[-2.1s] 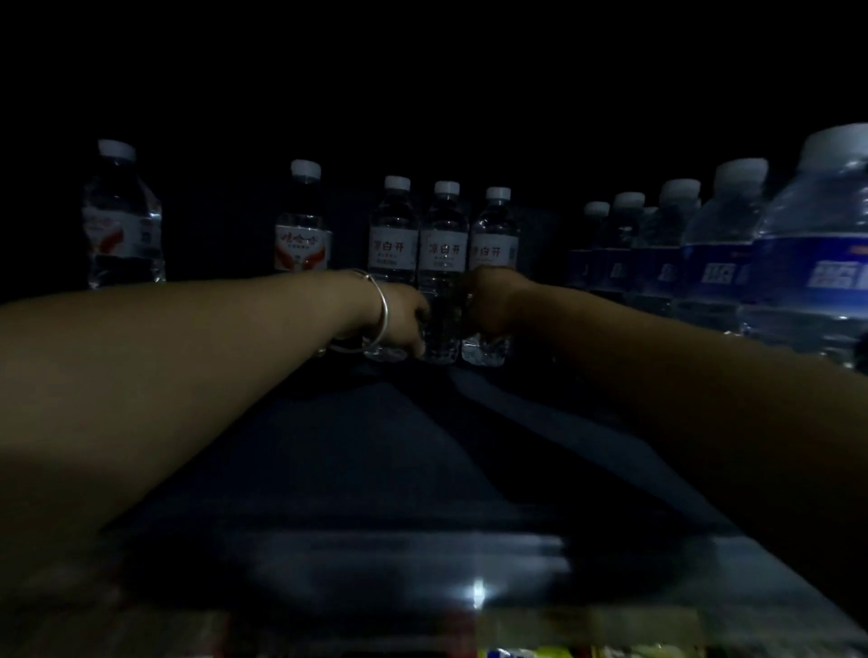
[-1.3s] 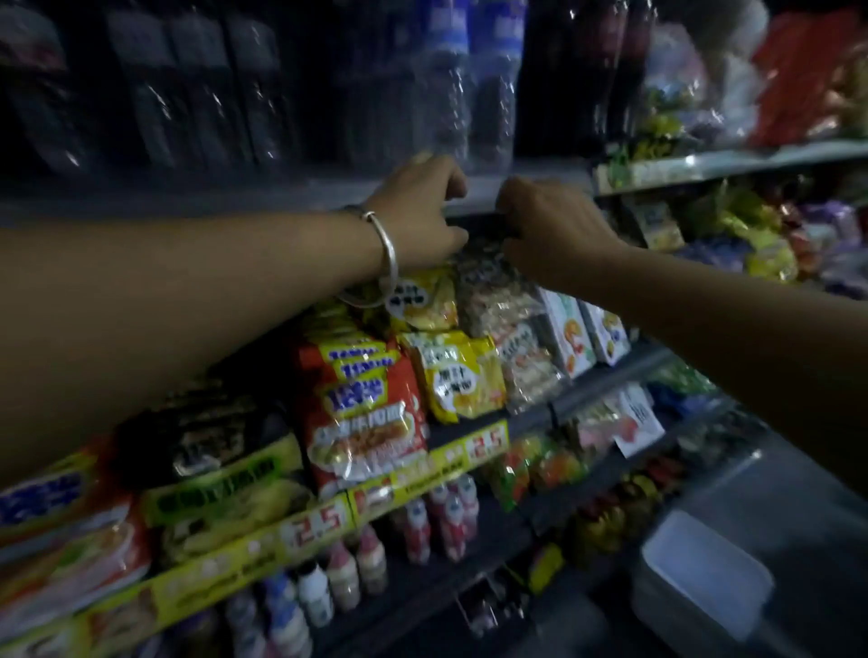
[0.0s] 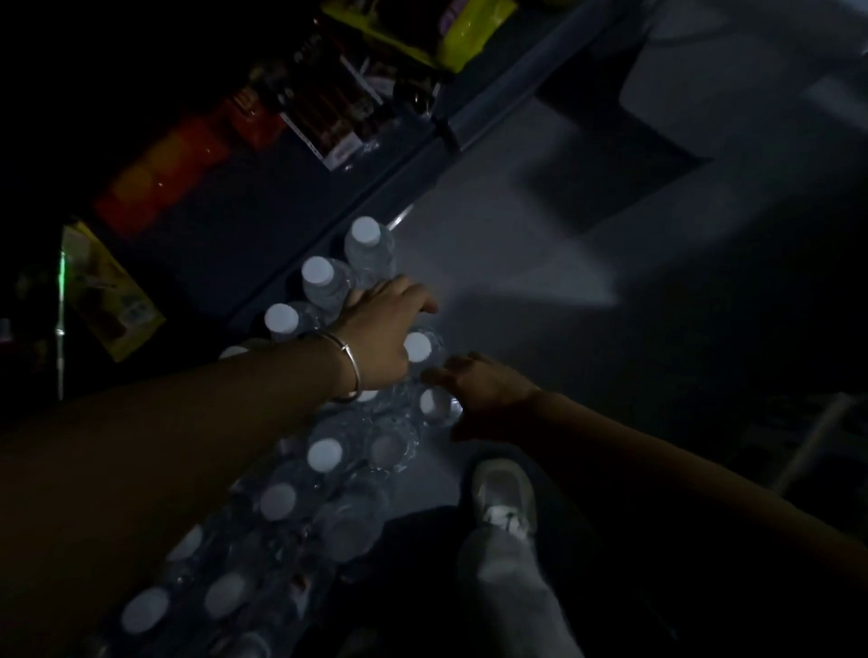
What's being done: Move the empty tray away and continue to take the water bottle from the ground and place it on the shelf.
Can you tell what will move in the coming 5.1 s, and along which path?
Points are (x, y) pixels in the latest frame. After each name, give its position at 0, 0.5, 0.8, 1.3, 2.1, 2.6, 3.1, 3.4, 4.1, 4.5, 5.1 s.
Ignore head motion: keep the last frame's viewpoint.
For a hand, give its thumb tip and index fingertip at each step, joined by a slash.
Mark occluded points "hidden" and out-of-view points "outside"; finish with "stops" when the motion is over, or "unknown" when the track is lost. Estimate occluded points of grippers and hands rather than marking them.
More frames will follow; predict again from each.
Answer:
blue-label water bottle: (437, 406) (444, 418) (480, 390) hidden hidden hidden hidden hidden hidden hidden hidden
left hand: (407, 344)/(437, 304) (403, 331)/(441, 291) (402, 249)/(470, 195) unknown
right hand: (449, 430)/(418, 369) (449, 427)/(417, 378) (493, 430)/(438, 332) unknown

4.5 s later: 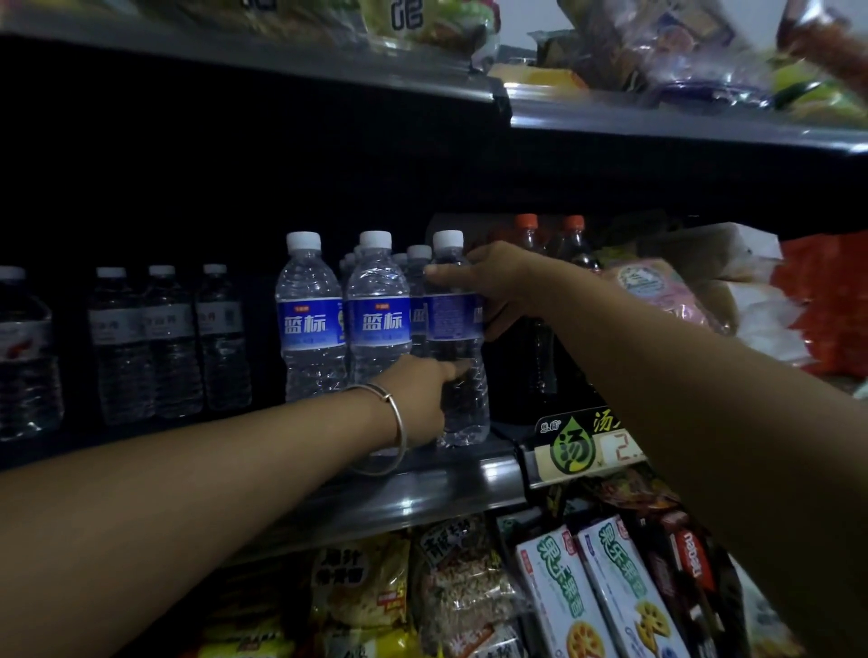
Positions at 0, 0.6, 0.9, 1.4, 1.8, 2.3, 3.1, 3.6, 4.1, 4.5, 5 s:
blue-label water bottle: (456, 341) (447, 342) (441, 343) (437, 340) (436, 339) (434, 329) stops
left hand: (434, 396)/(476, 344) (416, 393)/(467, 346) (409, 397)/(451, 354) (411, 398)/(447, 362) (412, 403)/(446, 370) (414, 421)/(443, 394) outside outside outside outside outside
right hand: (422, 274)/(452, 283) (413, 272)/(444, 266) (400, 271)/(440, 265) (406, 259)/(441, 260) (405, 258)/(440, 261) (455, 310)/(485, 290) outside outside outside outside outside

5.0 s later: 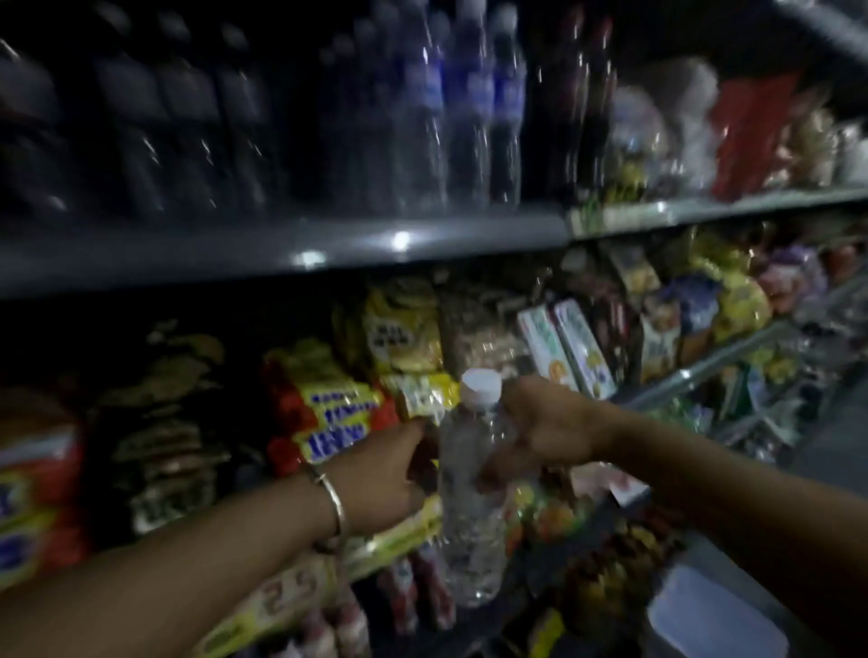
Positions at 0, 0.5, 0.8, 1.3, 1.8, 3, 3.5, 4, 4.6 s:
white-label water bottle: (475, 488) (282, 66) (225, 66) (163, 108) (136, 110) (128, 96) stops
left hand: (431, 478)/(448, 435) (237, 139)/(241, 77) (187, 152)/(193, 111) (175, 174)/(168, 170) (143, 177)/(145, 182) (160, 165)/(150, 171) (396, 259)/(392, 218) (493, 606)/(501, 572) outside
right hand: (481, 481)/(471, 451) outside outside (120, 50)/(144, 44) (89, 55)/(113, 56) (189, 104)/(188, 96) (450, 258)/(445, 224) (520, 582)/(511, 564) outside

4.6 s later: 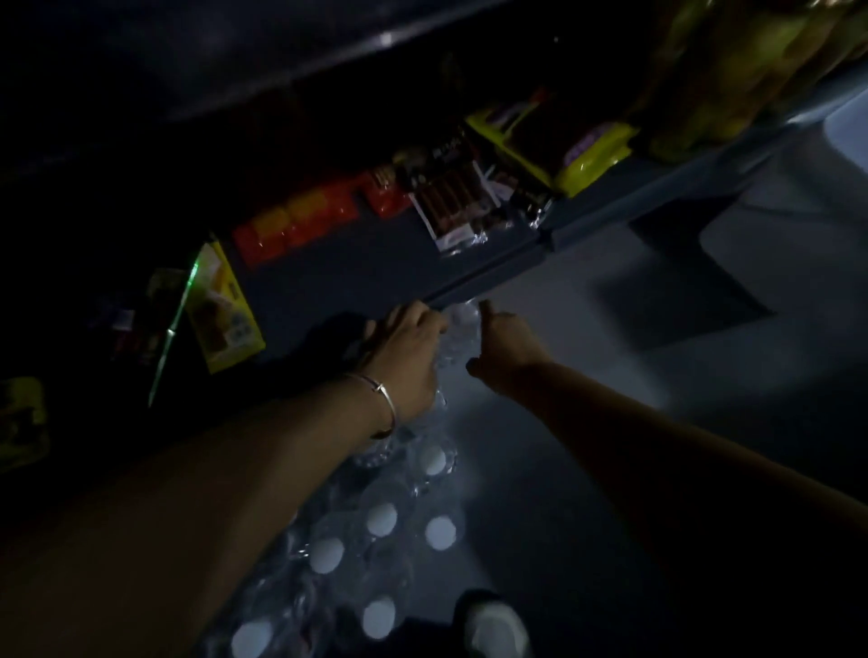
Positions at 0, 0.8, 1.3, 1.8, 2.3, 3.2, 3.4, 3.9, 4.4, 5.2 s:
white-label water bottle: (460, 334) (502, 293) hidden hidden hidden hidden hidden hidden hidden hidden
left hand: (436, 367)/(451, 317) (463, 328)/(458, 256) unknown
right hand: (469, 360)/(480, 309) (490, 339)/(491, 255) unknown

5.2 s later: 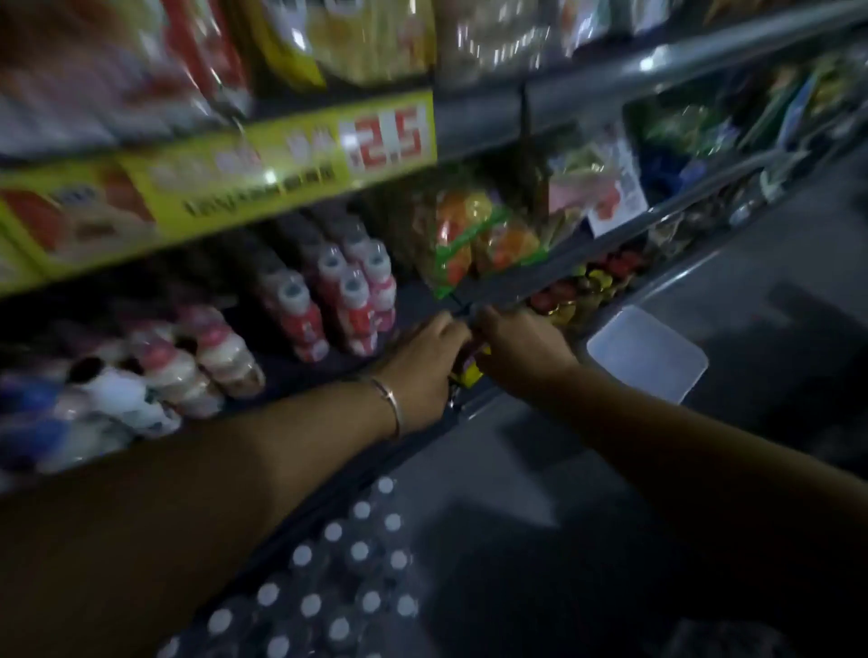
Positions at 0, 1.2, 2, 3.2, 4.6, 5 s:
left hand: (444, 372)/(465, 344) (373, 515)/(390, 484) unknown
right hand: (479, 344)/(477, 315) (401, 534)/(385, 497) unknown

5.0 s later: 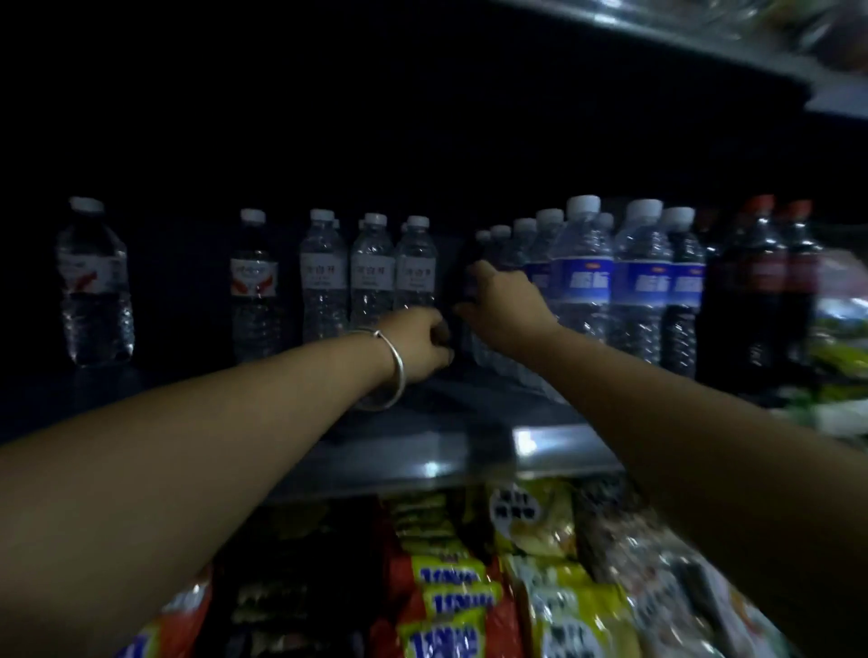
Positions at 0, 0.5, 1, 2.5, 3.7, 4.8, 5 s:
white-label water bottle: outside outside outside outside (325, 273) (313, 300) (321, 298)
left hand: (450, 348)/(447, 334) outside outside outside (322, 337)/(322, 305) (348, 355)/(322, 330) (339, 358)/(329, 332)
right hand: (458, 301)/(470, 278) outside outside outside (322, 206)/(379, 220) (303, 294)/(313, 279) (315, 294)/(323, 275)

